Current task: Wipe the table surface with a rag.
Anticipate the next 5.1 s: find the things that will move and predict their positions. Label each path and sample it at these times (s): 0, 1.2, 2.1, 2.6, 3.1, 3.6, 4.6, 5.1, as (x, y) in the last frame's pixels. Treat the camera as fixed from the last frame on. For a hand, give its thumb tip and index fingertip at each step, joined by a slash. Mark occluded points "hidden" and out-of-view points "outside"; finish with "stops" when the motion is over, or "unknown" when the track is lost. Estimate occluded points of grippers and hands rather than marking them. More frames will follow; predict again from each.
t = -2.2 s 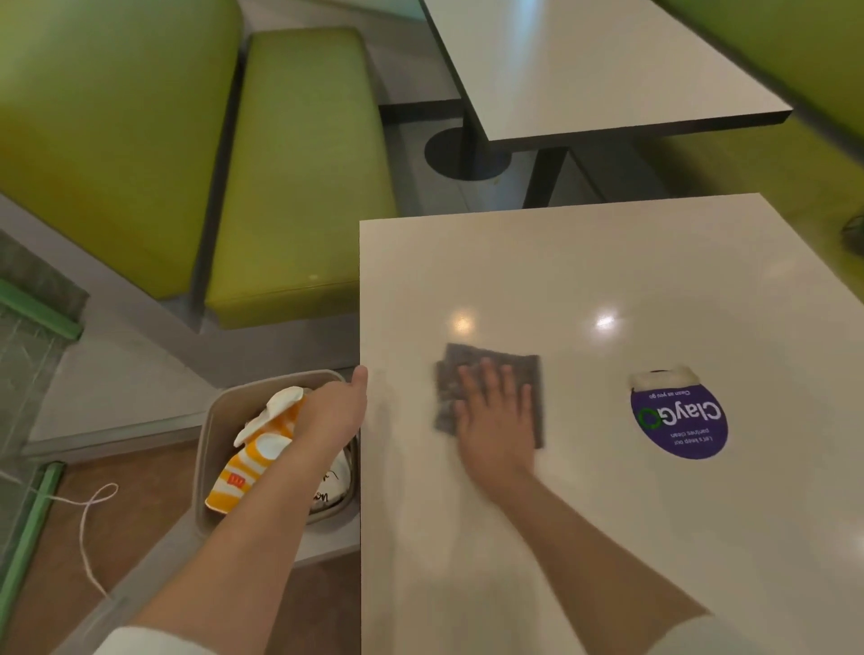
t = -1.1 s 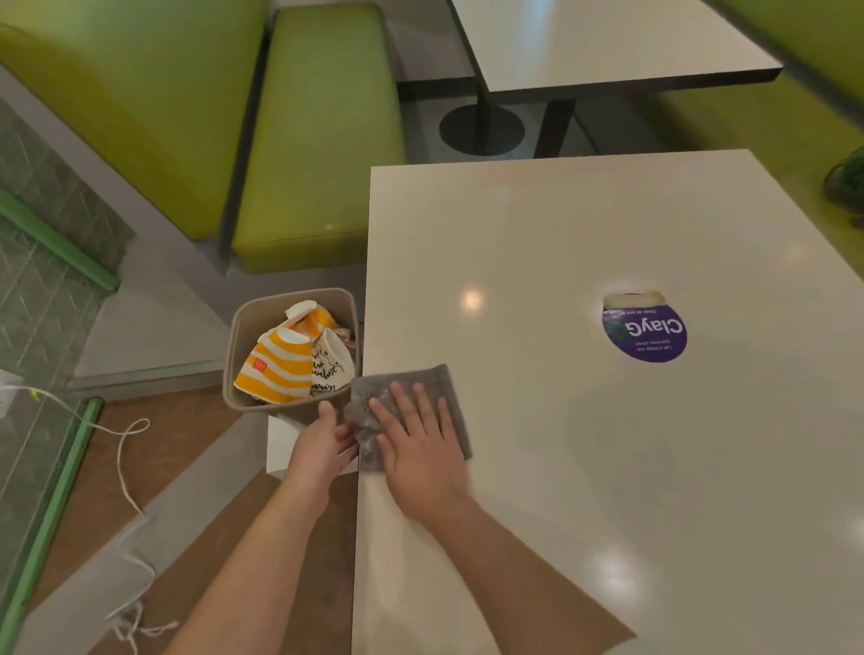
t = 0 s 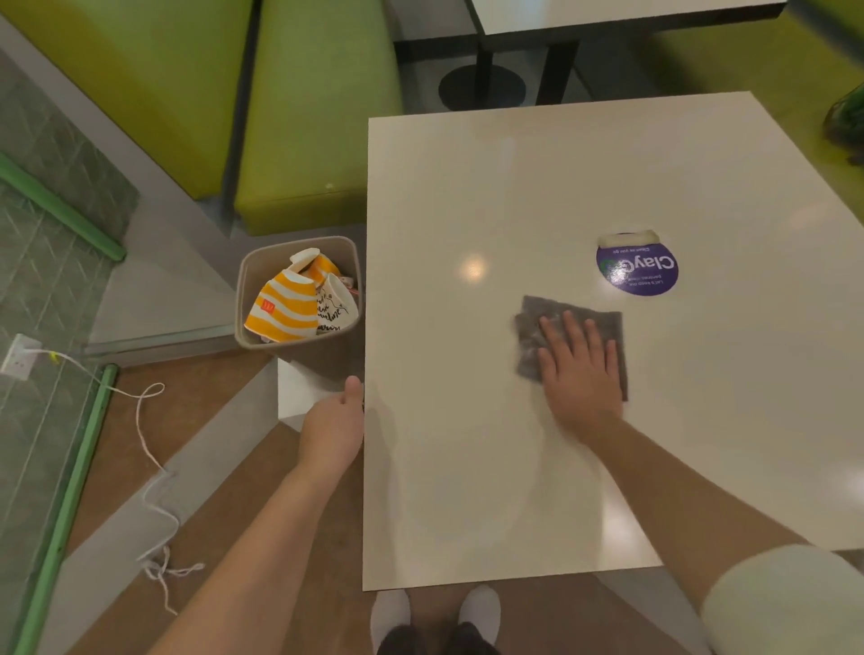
gray cleaning rag: (571, 348) (400, 526) (562, 516) (482, 528) (414, 512) (409, 472) (441, 423) (651, 489)
left hand: (348, 375)/(369, 411) (339, 419)/(373, 434) (362, 480)/(359, 449) (362, 480)/(358, 451) (335, 476)/(351, 460) (316, 471)/(344, 482) (351, 491)/(336, 476) (422, 528)/(388, 489)
right hand: (547, 351)/(549, 320) (349, 560)/(343, 510) (525, 520)/(541, 467) (453, 542)/(457, 485) (379, 536)/(374, 488) (378, 501)/(368, 460) (415, 444)/(407, 407) (625, 500)/(613, 445)

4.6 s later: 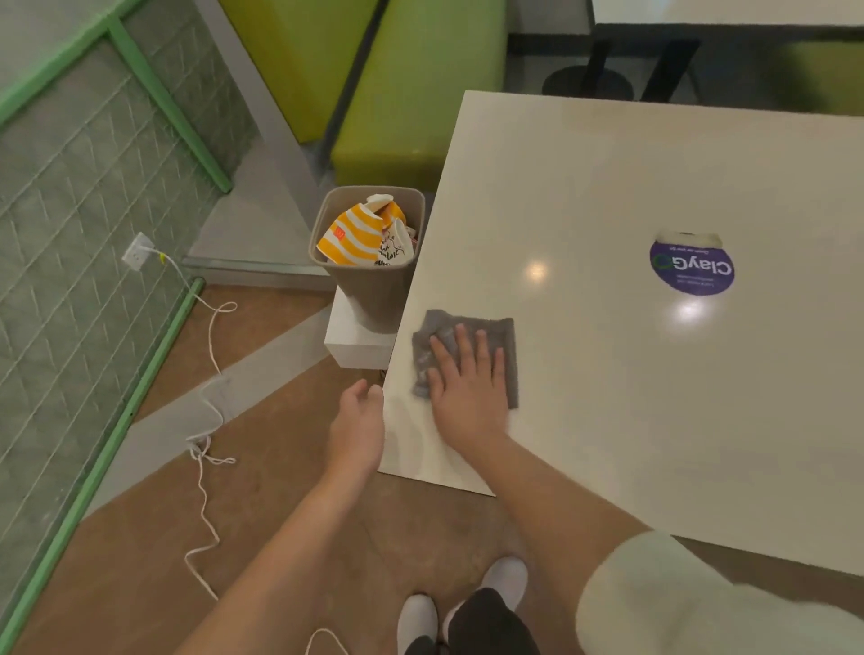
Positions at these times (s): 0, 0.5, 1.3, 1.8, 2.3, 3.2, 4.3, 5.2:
gray cleaning rag: (464, 359) (643, 458) (833, 477) (816, 440) (729, 411) (783, 341) (850, 344) outside
left hand: (374, 386)/(365, 377) (425, 431)/(405, 395) (653, 423)/(667, 421) (695, 407)/(724, 404) (690, 362)/(714, 358) (743, 288)/(759, 280) outside outside
right hand: (437, 368)/(438, 340) (615, 460)/(620, 418) (810, 470)/(814, 434) (797, 444)/(788, 408) (710, 422)/(700, 390) (764, 339)/(788, 303) outside outside

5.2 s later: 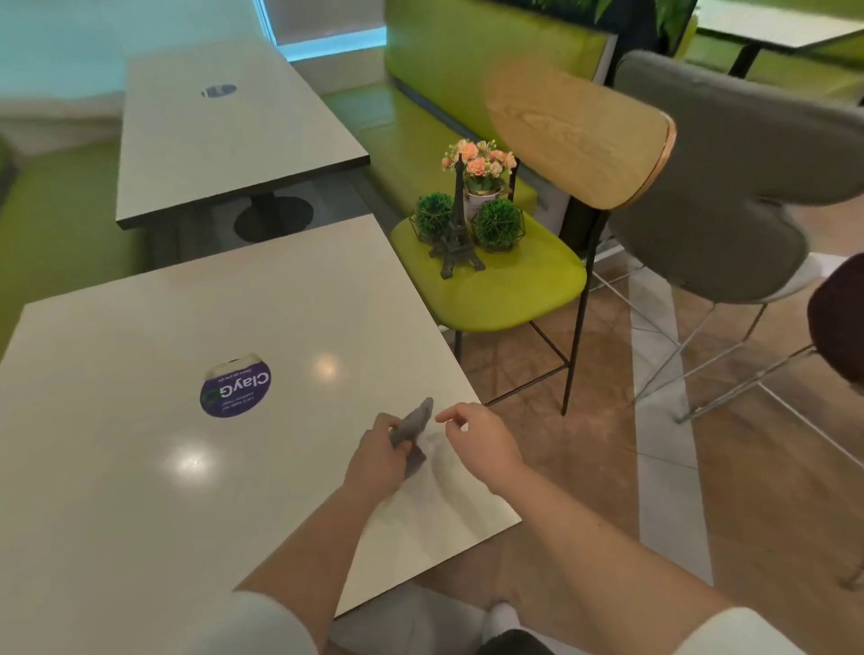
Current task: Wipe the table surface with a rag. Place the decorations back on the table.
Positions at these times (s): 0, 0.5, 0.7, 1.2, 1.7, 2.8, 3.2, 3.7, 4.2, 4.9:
gray cleaning rag: (410, 435) (479, 317) (533, 297) (570, 270) (541, 263) (519, 273) stops
black Eiffel Tower model: (458, 238) (458, 238) (458, 238) (458, 238) (458, 238) (455, 237) (452, 237) (447, 256) (353, 298) (162, 339)
left hand: (403, 441)/(403, 433) (511, 337)/(474, 295) (531, 291)/(512, 260) (557, 269)/(531, 247) (528, 260)/(519, 252) (464, 240)/(439, 233) (456, 239)/(443, 230) (457, 251)/(440, 240) (363, 291)/(345, 277) (145, 338)/(135, 317)
right hand: (455, 418)/(435, 416) (498, 304)/(500, 302) (548, 279)/(552, 266) (585, 264)/(593, 254) (552, 256)/(552, 252) (480, 239)/(474, 242) (472, 237)/(469, 239) (468, 262)/(463, 259) (384, 301)/(376, 301) (185, 347)/(181, 343)

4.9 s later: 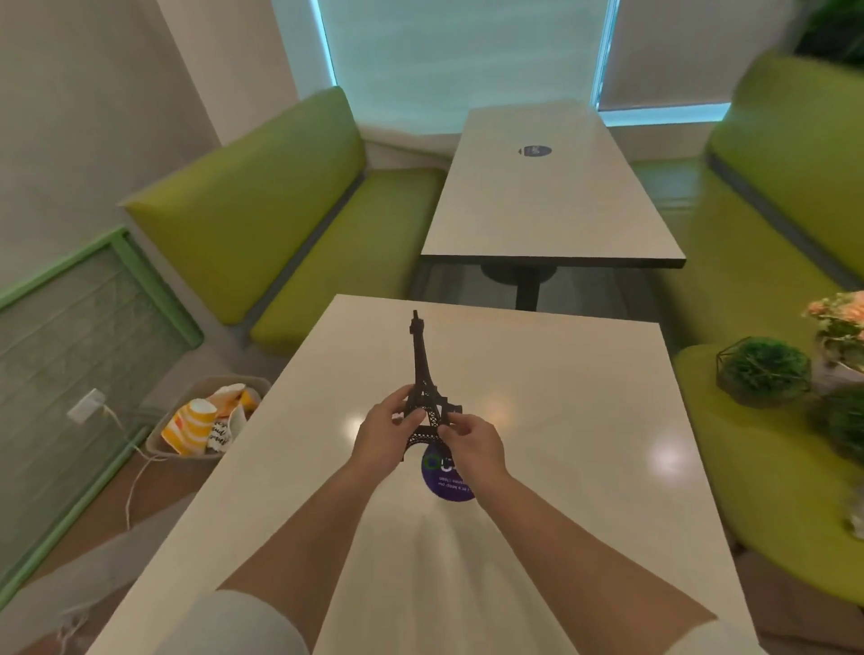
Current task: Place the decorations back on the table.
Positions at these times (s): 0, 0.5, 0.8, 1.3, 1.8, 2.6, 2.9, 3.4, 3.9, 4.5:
black Eiffel Tower model: (425, 401) (409, 387) (411, 384) (410, 389) (403, 396) stops
green grass ball in wire frame: (763, 371) (763, 371) (763, 371) (763, 371) (763, 371) (763, 371) (759, 370) (745, 372) (665, 385) (494, 403)
left hand: (420, 407)/(421, 384) (400, 388)/(404, 369) (400, 384)/(404, 364) (398, 389)/(401, 370) (449, 394)/(449, 400) (723, 375)/(712, 375) (747, 370)/(724, 368) (758, 360)/(723, 363) (669, 368)/(642, 363) (464, 390)/(459, 390)
right hand: (444, 427)/(440, 417) (420, 402)/(422, 395) (419, 396)/(421, 390) (419, 402)/(418, 396) (505, 397)/(501, 396) (790, 393)/(791, 389) (797, 370)/(810, 370) (785, 368)/(804, 364) (712, 371)/(713, 379) (522, 401)/(520, 418)

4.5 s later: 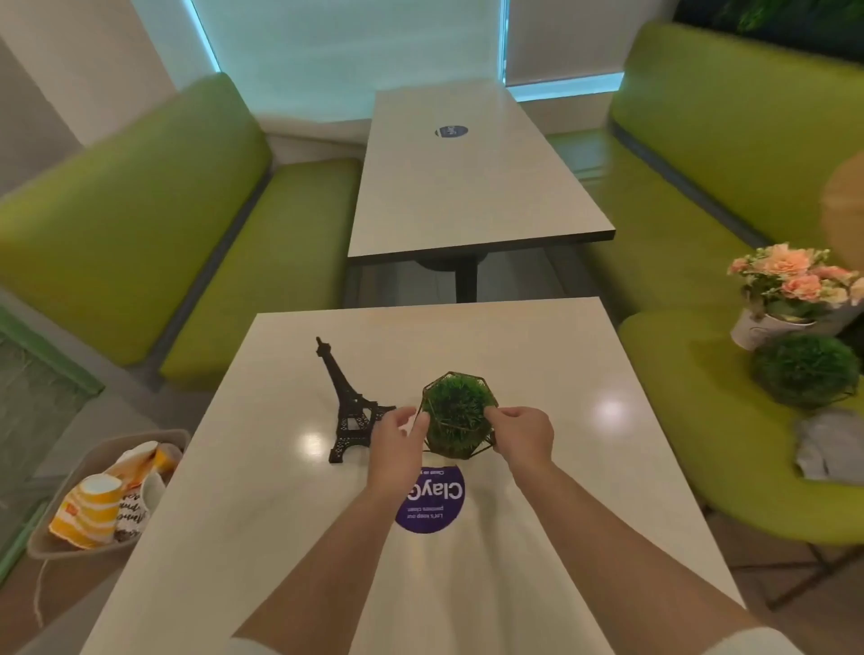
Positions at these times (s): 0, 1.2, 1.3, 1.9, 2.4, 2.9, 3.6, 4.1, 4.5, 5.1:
black Eiffel Tower model: (354, 415) (318, 415) (318, 416) (314, 414) (308, 421) stops
green grass ball in wire frame: (456, 415) (384, 420) (383, 423) (384, 424) (366, 427) stops
green grass ball in wire frame: (805, 370) (805, 370) (805, 370) (805, 370) (805, 370) (805, 370) (782, 374) (748, 368) (634, 393) (507, 423)
left hand: (422, 411)/(416, 410) (314, 407)/(308, 400) (314, 408)/(308, 399) (316, 411)/(293, 400) (430, 393)/(432, 396) (682, 344)/(674, 349) (808, 369)/(759, 359) (779, 354)/(726, 353) (649, 385)/(618, 387) (515, 435)/(493, 427)
right hand: (487, 411)/(488, 430) (397, 403)/(398, 417) (395, 406)/(396, 416) (400, 404)/(406, 409) (513, 395)/(512, 402) (757, 354)/(746, 362) (850, 365)/(855, 374) (804, 358)/(812, 359) (677, 390)/(685, 387) (536, 421)/(546, 411)

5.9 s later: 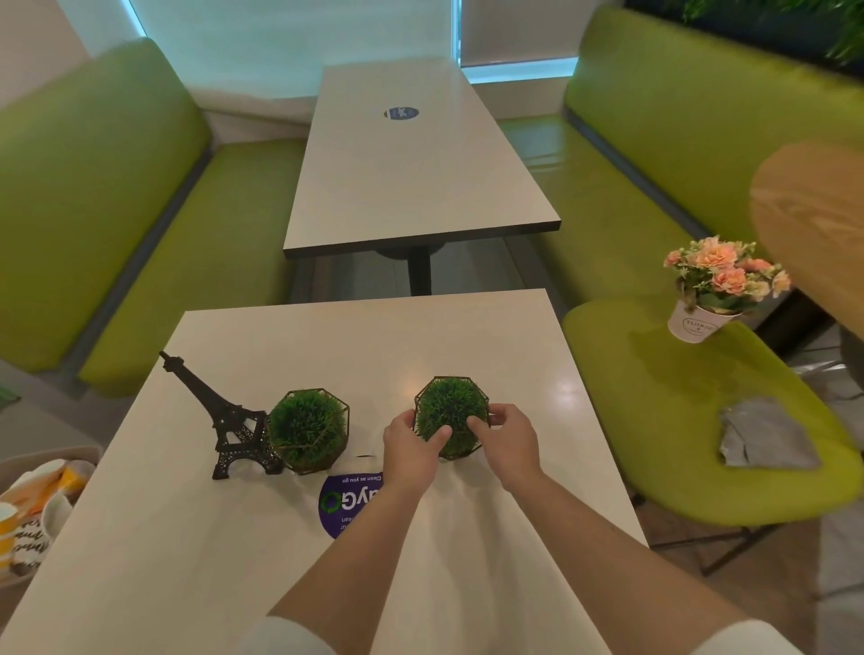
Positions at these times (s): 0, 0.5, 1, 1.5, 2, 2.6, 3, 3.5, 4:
pot of pink flowers: (720, 285) (720, 285) (720, 285) (720, 285) (713, 286) (710, 277) (635, 285) (430, 332) (364, 386)
left hand: (450, 429)/(431, 418) (457, 389)/(428, 368) (649, 346)/(627, 331) (718, 321)/(667, 303) (724, 312)/(688, 298) (743, 301)/(677, 294) (654, 317)/(612, 301) (439, 376)/(400, 347) (383, 430)/(356, 426)
right hand: (473, 416)/(489, 407) (536, 395)/(535, 389) (694, 370)/(687, 366) (758, 326)/(751, 330) (748, 311)/(733, 307) (746, 305)/(739, 299) (682, 317)/(672, 310) (471, 362)/(479, 349) (392, 418)/(397, 407)

